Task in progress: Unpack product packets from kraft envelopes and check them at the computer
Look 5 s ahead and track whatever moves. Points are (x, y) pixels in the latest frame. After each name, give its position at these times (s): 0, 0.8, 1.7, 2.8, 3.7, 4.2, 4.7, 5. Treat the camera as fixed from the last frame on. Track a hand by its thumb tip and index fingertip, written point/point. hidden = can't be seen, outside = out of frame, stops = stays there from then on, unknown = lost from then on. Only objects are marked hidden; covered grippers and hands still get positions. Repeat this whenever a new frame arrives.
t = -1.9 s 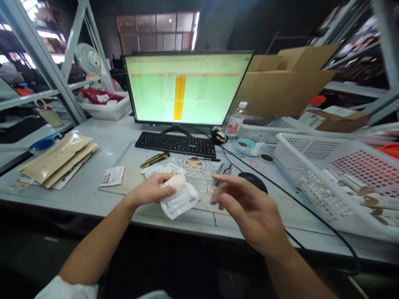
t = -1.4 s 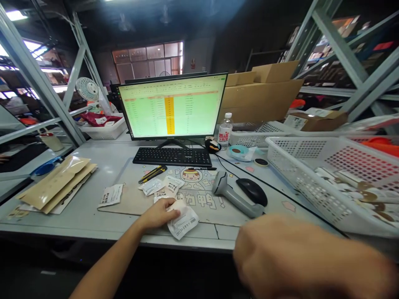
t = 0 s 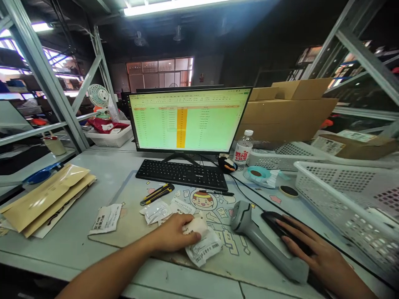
white product packet: (203, 242) (204, 241) (214, 201) (107, 213) (97, 209) stops
white product packet: (154, 212) (154, 212) (154, 212) (154, 212) (167, 217) (210, 279) (219, 284) (216, 293)
black computer mouse: (286, 231) (287, 230) (288, 231) (282, 234) (284, 237) (305, 270) stops
left hand: (199, 238)/(195, 236) (202, 238)/(198, 237) (216, 198)/(214, 196) (105, 209)/(104, 203) (150, 204)/(148, 219) (214, 249)/(190, 254) (209, 269)/(204, 272) (211, 268)/(214, 279)
right hand: (283, 237)/(272, 221) (284, 236)/(275, 221) (285, 237)/(274, 222) (281, 236)/(271, 217) (278, 236)/(273, 216) (283, 237)/(277, 221) (235, 267)/(244, 288) (235, 277)/(239, 293)

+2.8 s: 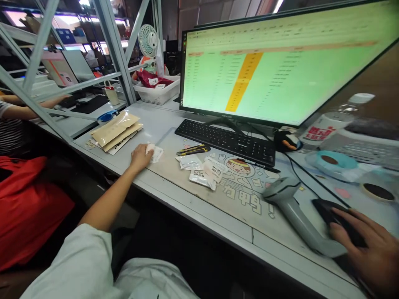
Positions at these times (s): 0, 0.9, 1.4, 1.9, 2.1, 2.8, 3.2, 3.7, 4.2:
white product packet: (154, 153) (148, 148) stops
white product packet: (189, 162) (209, 162) (241, 208) (248, 213) (243, 216) (233, 216) (224, 202) (221, 208) (218, 203)
black computer mouse: (337, 221) (341, 222) (367, 231) (367, 231) (367, 231) (345, 217) (339, 214) (343, 223) (346, 222)
left hand: (151, 150)/(150, 146) (198, 146)/(190, 160) (254, 189)/(226, 188) (242, 201)/(236, 202) (246, 199)/(245, 206) (262, 206)/(248, 210) (252, 198)/(242, 201) (235, 203)/(236, 206) (233, 198)/(232, 202)
right hand: (332, 225)/(329, 206) (327, 222)/(333, 206) (346, 213)/(347, 201) (271, 206)/(271, 224) (268, 212)/(264, 225) (300, 211)/(290, 208) (332, 214)/(337, 204) (328, 223)/(329, 207) (331, 224)/(333, 206)

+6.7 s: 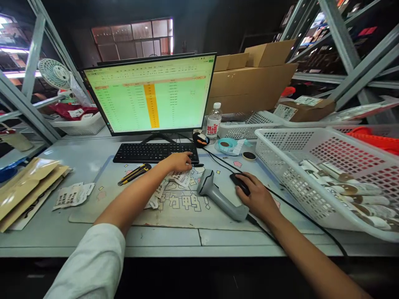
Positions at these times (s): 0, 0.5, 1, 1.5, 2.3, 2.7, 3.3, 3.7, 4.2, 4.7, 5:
white product packet: (179, 177) (128, 174) (85, 184) (69, 202) stops
white product packet: (160, 189) (160, 189) (160, 189) (156, 181) (175, 188) (179, 188) (177, 203) (180, 199) (178, 196) stops
left hand: (189, 168)/(188, 169) (130, 158)/(132, 158) (99, 177)/(98, 173) (161, 178)/(159, 180) (171, 187)/(172, 184) (166, 194)/(174, 197) (160, 219)/(169, 223) (161, 211)/(170, 214) (165, 201)/(179, 197) (177, 167)/(174, 158) (175, 157)/(168, 146)

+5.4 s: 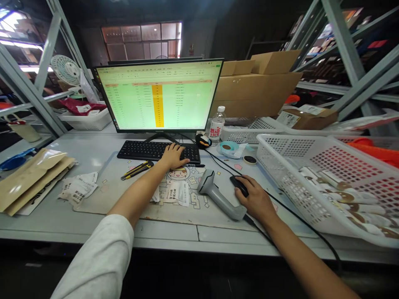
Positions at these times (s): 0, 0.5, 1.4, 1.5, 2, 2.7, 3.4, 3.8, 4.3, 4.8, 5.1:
white product packet: (176, 193) (176, 193) (88, 184) stops
white product packet: (155, 195) (155, 195) (155, 195) (155, 195) (155, 195) (142, 195) (145, 202) (147, 202) (154, 207) stops
left hand: (188, 160)/(184, 149) (192, 159)/(185, 151) (83, 182)/(80, 175) (83, 182)/(80, 176) (121, 185)/(118, 175) (140, 204)/(141, 187) (148, 202)/(148, 213) (150, 209)/(152, 200) (145, 220)/(156, 214) (164, 248)/(166, 227) (164, 246)/(166, 229)

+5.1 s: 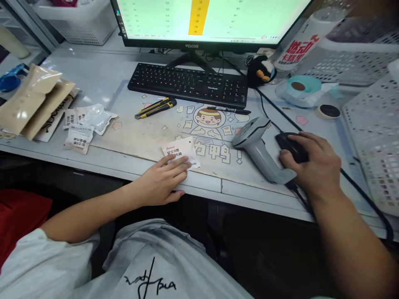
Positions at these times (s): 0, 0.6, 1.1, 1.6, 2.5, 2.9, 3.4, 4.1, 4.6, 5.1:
black computer mouse: (292, 147) (294, 144) (300, 145) (300, 143) (294, 143) stops
left hand: (184, 191)/(187, 176) (184, 192)/(187, 178) (191, 172)/(186, 172) (191, 171)/(186, 170) (191, 172)/(186, 172) (190, 177)/(192, 171) (228, 141)/(226, 129) (230, 107)/(231, 86) (233, 103)/(232, 87) (216, 107)/(213, 87)
right hand: (281, 149)/(286, 136) (283, 148)/(287, 135) (287, 148)/(292, 131) (287, 147)/(294, 129) (288, 145)/(285, 132) (287, 144)/(286, 132) (292, 143)/(291, 131) stops

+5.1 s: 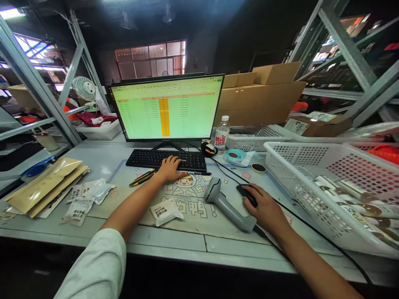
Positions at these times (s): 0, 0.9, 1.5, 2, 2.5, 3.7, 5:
white product packet: (166, 212) (166, 212) (168, 215) (162, 214) (72, 206) (87, 198) (87, 198)
left hand: (187, 173)/(182, 160) (203, 174)/(199, 164) (167, 217)/(165, 201) (159, 221)/(156, 213) (76, 199)/(73, 199) (88, 193)/(85, 193) (87, 193)/(84, 193)

